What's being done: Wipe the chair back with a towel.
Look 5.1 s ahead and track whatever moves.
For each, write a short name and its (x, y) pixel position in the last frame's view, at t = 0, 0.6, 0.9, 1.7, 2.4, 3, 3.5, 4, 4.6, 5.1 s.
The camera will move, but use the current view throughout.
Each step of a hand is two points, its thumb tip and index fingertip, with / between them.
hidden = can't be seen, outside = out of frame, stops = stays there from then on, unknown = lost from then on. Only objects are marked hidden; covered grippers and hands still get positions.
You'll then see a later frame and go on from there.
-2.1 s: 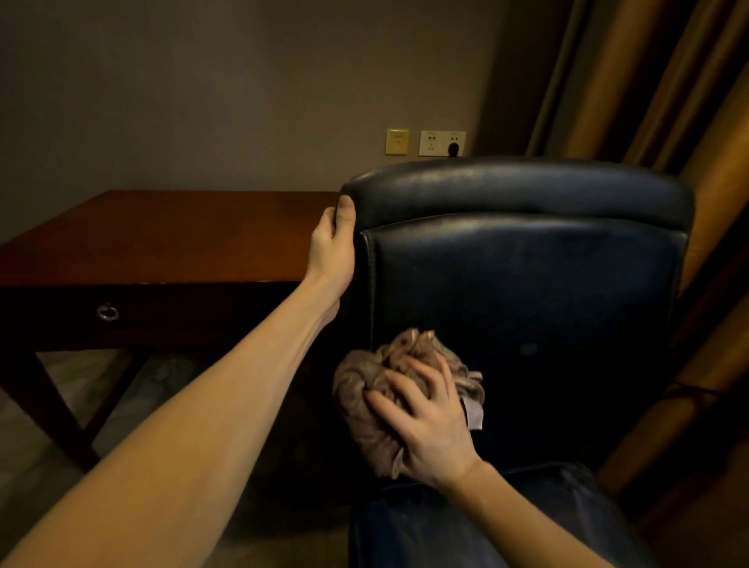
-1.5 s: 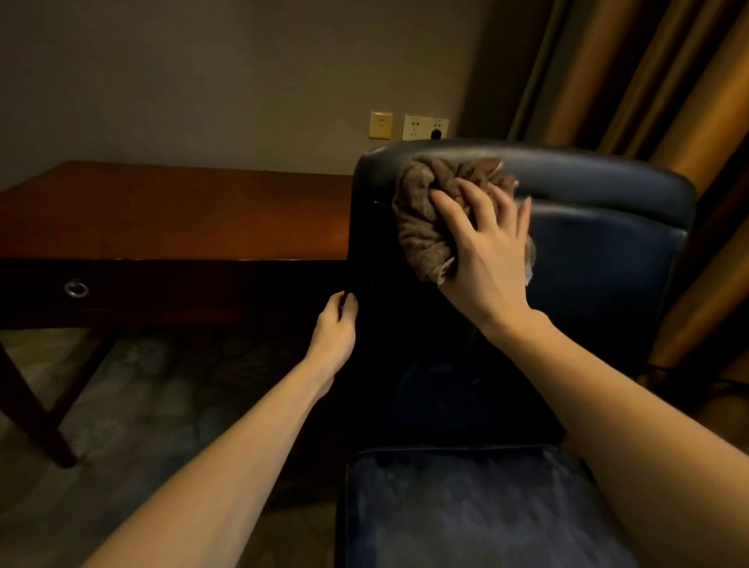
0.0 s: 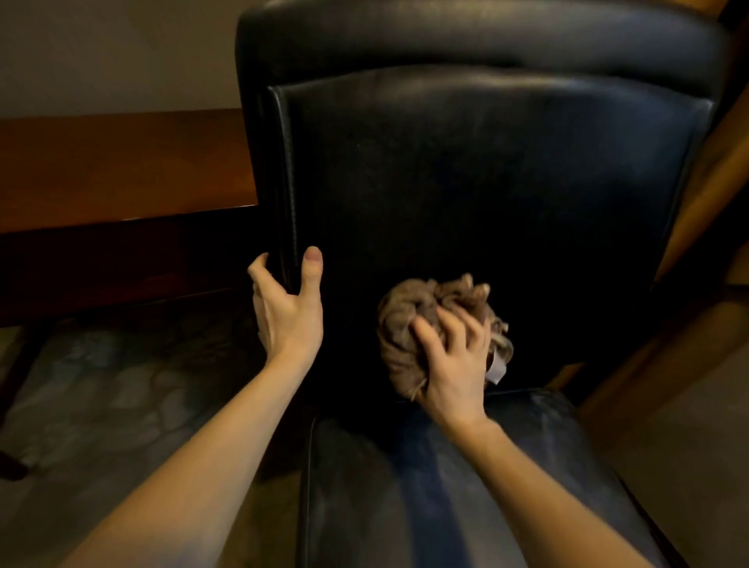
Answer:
brown towel: (435, 331) (492, 345) (451, 387) (348, 305) outside outside outside (356, 562) (340, 431) (252, 542)
black leather swivel chair: (474, 316) (489, 340) (475, 345) (407, 389) outside outside outside (393, 498) (397, 437) (375, 500)
left hand: (311, 252)/(271, 250) (320, 245)/(279, 239) (312, 254)/(276, 245) (158, 307)/(199, 302) outside outside outside (170, 490)/(187, 444) (229, 384)/(244, 361) (189, 428)/(206, 422)
right hand: (408, 348)/(416, 313) (465, 367)/(492, 328) (429, 402)/(439, 370) (320, 350)/(342, 260) outside outside outside/(113, 553) (364, 554)/(396, 508) (319, 429)/(344, 415) (225, 542)/(259, 491)

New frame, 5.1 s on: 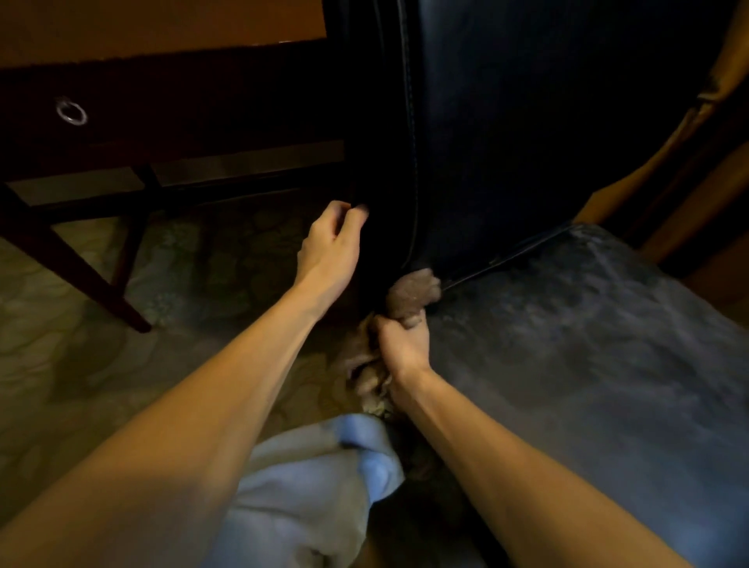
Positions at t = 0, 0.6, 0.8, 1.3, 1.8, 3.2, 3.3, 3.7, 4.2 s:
brown towel: (389, 334) (345, 369) (338, 382) (388, 386) (349, 384) (464, 360) (483, 390) (524, 459) (450, 325)
black leather swivel chair: (532, 269) (509, 301) (516, 294) (530, 296) (512, 299) (542, 292) (555, 292) (560, 306) (545, 304)
left hand: (359, 206)/(368, 208) (342, 248)/(348, 263) (347, 246)/(352, 260) (345, 235)/(355, 248) (344, 254)/(348, 265) (360, 316)/(394, 347) (366, 312)/(394, 342) (395, 345)/(392, 359) (379, 309)/(391, 352)
right hand: (370, 328)/(388, 301) (342, 354)/(380, 349) (337, 364)/(345, 353) (390, 386)/(377, 377) (344, 376)/(349, 358) (445, 387)/(413, 347) (457, 421)/(427, 377) (498, 482)/(460, 434) (431, 352)/(402, 311)

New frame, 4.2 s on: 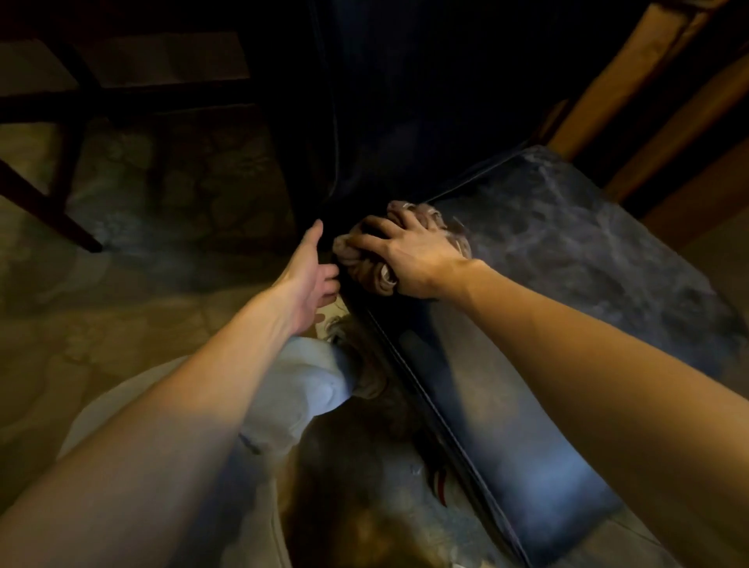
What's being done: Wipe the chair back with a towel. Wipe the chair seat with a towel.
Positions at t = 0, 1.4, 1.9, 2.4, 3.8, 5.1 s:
brown towel: (398, 246) (407, 233) (410, 282) (431, 399) (270, 340) (348, 262)
black leather swivel chair: (497, 228) (509, 240) (522, 245) (525, 246) (494, 236) (518, 240)
left hand: (324, 224)/(341, 274) (366, 282)/(367, 278) (357, 271)/(377, 265) (360, 292)/(366, 309) (289, 330)/(243, 310) (352, 269)/(346, 241)
right hand: (376, 272)/(349, 228) (396, 249)/(409, 175) (394, 318)/(404, 272) (433, 442)/(427, 374) (447, 424)/(414, 328) (405, 348)/(403, 277)

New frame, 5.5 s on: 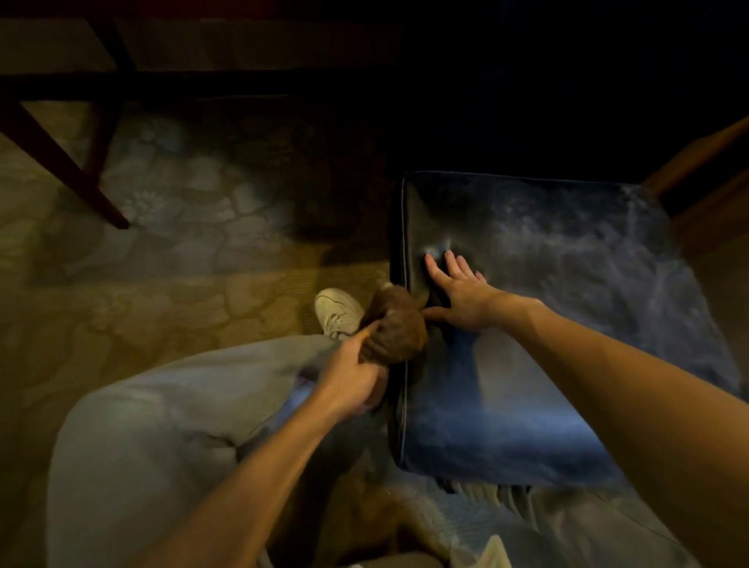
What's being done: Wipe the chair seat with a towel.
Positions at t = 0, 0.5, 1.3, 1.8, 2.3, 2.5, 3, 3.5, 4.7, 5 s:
brown towel: (389, 334) (353, 310) (361, 456) (377, 418) (329, 437) (336, 382) (330, 406) (461, 288) (462, 361) (467, 272)
black leather swivel chair: (550, 240) (551, 253) (570, 268) (570, 265) (577, 262) (572, 265) (575, 265) (570, 271) (556, 267) (552, 253)
left hand: (371, 360)/(388, 342) (358, 316)/(362, 292) (363, 462)/(383, 441) (384, 432)/(390, 405) (330, 429)/(331, 422) (337, 382)/(340, 371) (349, 391)/(336, 376) (348, 290)/(337, 292) (384, 306)/(399, 331) (407, 274)/(405, 297)
right hand: (422, 312)/(427, 252) (437, 382)/(427, 317) (427, 351)/(424, 301) (423, 407)/(420, 333) (409, 349)/(409, 288) (427, 359)/(425, 304) (427, 354)/(423, 303) (471, 294)/(483, 270) (429, 405)/(430, 357) (432, 295)/(438, 253)

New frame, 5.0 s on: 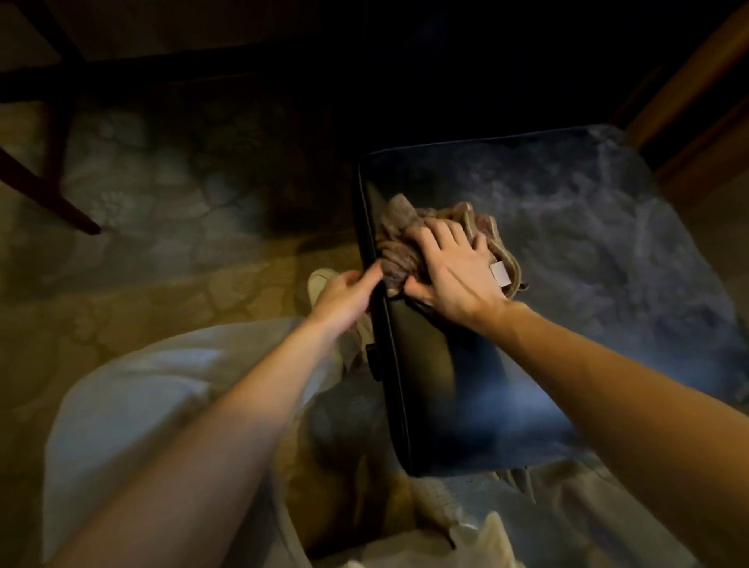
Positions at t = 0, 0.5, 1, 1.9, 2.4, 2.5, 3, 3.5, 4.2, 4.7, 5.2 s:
brown towel: (442, 251) (437, 148) (449, 307) (479, 169) (501, 160) (556, 165) (421, 159) (489, 204) (552, 204) (499, 206) (540, 395)
black leather swivel chair: (527, 223) (522, 207) (565, 227) (526, 230) (529, 219) (534, 213) (535, 206) (534, 224) (558, 237) (540, 227) (563, 252)
left hand: (378, 260)/(380, 283) (375, 245)/(375, 246) (386, 231)/(373, 238) (403, 194)/(362, 188) (393, 196)/(362, 175) (393, 197)/(361, 176) (383, 201)/(358, 180) (384, 199)/(357, 179) (398, 248)/(361, 228) (397, 246)/(361, 223) (405, 274)/(361, 250)
right hand: (406, 280)/(410, 232) (400, 145)/(406, 106) (409, 350)/(401, 303) (452, 186)/(442, 134) (464, 159)/(462, 124) (516, 162)/(523, 129) (393, 170)/(386, 131) (460, 234)/(449, 193) (525, 255)/(506, 185) (453, 224)/(464, 180) (499, 428)/(501, 358)

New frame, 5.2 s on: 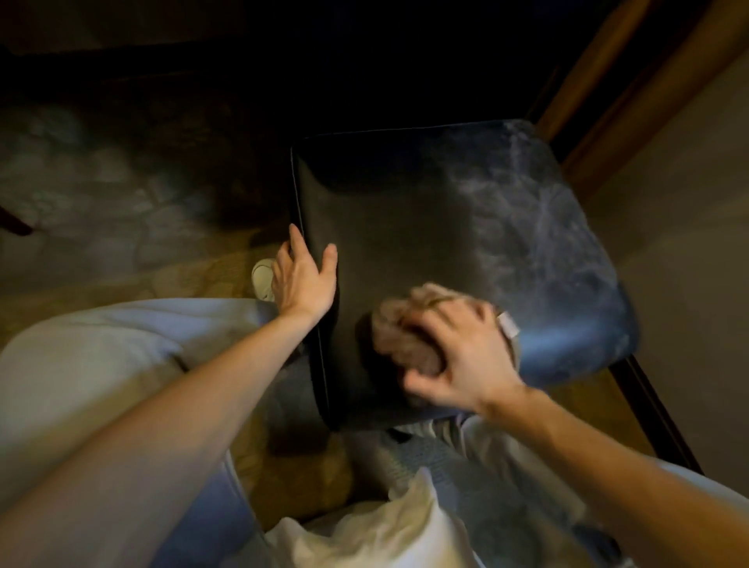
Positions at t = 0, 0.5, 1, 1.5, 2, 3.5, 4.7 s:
brown towel: (439, 337) (395, 337) (414, 296) (352, 261) (424, 310) (448, 294) (364, 263)
black leather swivel chair: (451, 211) (449, 206) (456, 196) (461, 191) (444, 190) (451, 187) (439, 197)
left hand: (329, 244)/(288, 225) (332, 248)/(294, 229) (323, 233)/(305, 225) (321, 230)/(303, 209) (328, 223)/(308, 205) (302, 200)/(276, 179) (301, 217)/(278, 190)
right hand: (403, 368)/(408, 309) (342, 377)/(346, 318) (360, 320)/(376, 269) (326, 301)/(298, 279) (403, 348)/(376, 338) (412, 341)/(390, 301) (324, 296)/(298, 273)

